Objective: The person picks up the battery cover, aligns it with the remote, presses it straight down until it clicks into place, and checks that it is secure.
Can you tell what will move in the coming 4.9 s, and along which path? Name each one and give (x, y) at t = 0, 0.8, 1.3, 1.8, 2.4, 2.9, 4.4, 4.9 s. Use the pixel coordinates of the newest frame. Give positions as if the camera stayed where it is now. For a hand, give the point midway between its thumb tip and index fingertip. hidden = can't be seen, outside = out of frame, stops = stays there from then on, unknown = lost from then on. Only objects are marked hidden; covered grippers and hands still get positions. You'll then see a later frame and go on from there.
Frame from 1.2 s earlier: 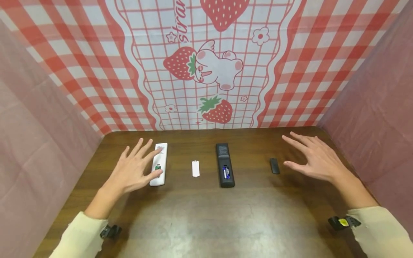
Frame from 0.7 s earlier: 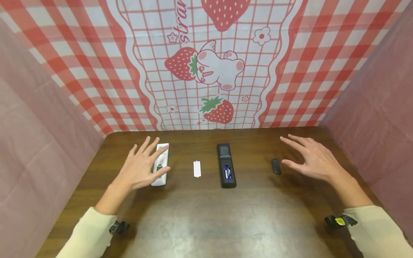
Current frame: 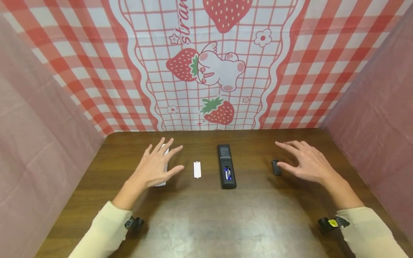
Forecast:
left hand: (187, 156) (198, 152) (204, 150) (211, 149) (220, 147) (223, 148) (232, 146) (231, 148)
right hand: (280, 154) (278, 153) (277, 154) (275, 155) (276, 156) (274, 157) (276, 161) (275, 162)

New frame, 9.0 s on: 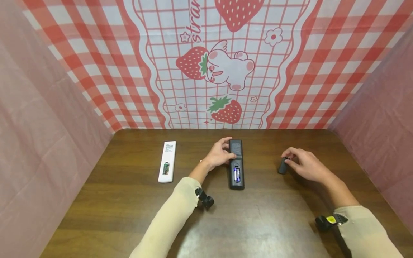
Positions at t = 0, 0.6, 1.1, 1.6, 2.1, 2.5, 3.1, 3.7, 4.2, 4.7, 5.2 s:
black remote control: (236, 165) (237, 164) (236, 162) (234, 159) (233, 156) (232, 154) (229, 152) (225, 151) (223, 151) stops
black battery cover: (283, 166) (283, 166) (283, 164) (281, 164) (281, 162) (280, 161) (279, 158) (276, 159) (271, 159) (267, 158) (262, 159)
left hand: (238, 147) (239, 146) (237, 143) (235, 141) (233, 138) (232, 136) (229, 133) (226, 134) (223, 134) stops
right hand: (286, 160) (286, 159) (286, 158) (285, 157) (284, 156) (284, 155) (283, 153) (279, 153) (275, 153) (270, 152) (267, 152)

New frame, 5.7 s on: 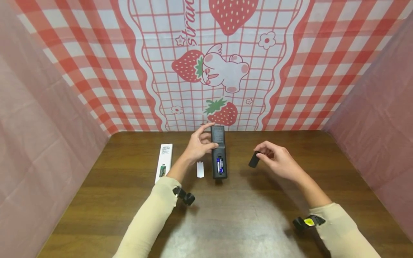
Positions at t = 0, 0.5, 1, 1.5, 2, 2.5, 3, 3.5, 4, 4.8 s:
black remote control: (219, 152) (220, 152) (222, 152) (223, 152) (225, 153) (226, 153) stops
black battery cover: (254, 160) (250, 159) (247, 160) (244, 161) (243, 162) (240, 162) (237, 163) (236, 165) (233, 167) (231, 167)
left hand: (219, 134) (222, 134) (222, 133) (224, 133) (226, 134) (228, 133) stops
right hand: (259, 153) (255, 152) (251, 152) (249, 153) (247, 154) (245, 154) (242, 156) (241, 157) (238, 159) (235, 159)

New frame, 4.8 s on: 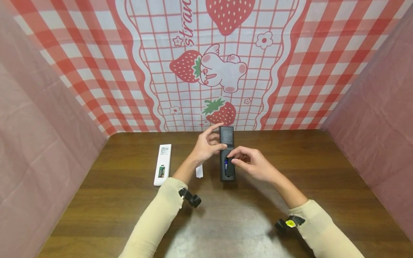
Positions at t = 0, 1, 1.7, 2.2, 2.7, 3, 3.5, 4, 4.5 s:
right hand: (234, 159) (232, 160) (231, 160) (230, 160) (231, 160) (233, 158) (236, 150) stops

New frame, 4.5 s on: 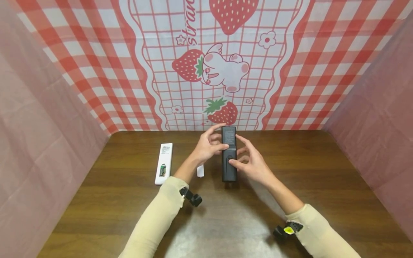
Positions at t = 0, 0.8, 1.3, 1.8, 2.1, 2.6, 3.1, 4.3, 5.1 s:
black remote control: (229, 154) (230, 154) (231, 155) (231, 155) (231, 155) (231, 156) (232, 155) (242, 159) (243, 162)
black battery cover: (230, 168) (230, 169) (232, 169) (232, 169) (232, 169) (232, 170) (233, 169) (243, 172) (245, 175)
left hand: (230, 135) (231, 135) (232, 136) (232, 137) (232, 136) (232, 138) (233, 137) (241, 141) (241, 145)
right hand: (237, 148) (237, 148) (238, 148) (238, 149) (238, 148) (238, 149) (239, 149) (248, 153) (249, 156)

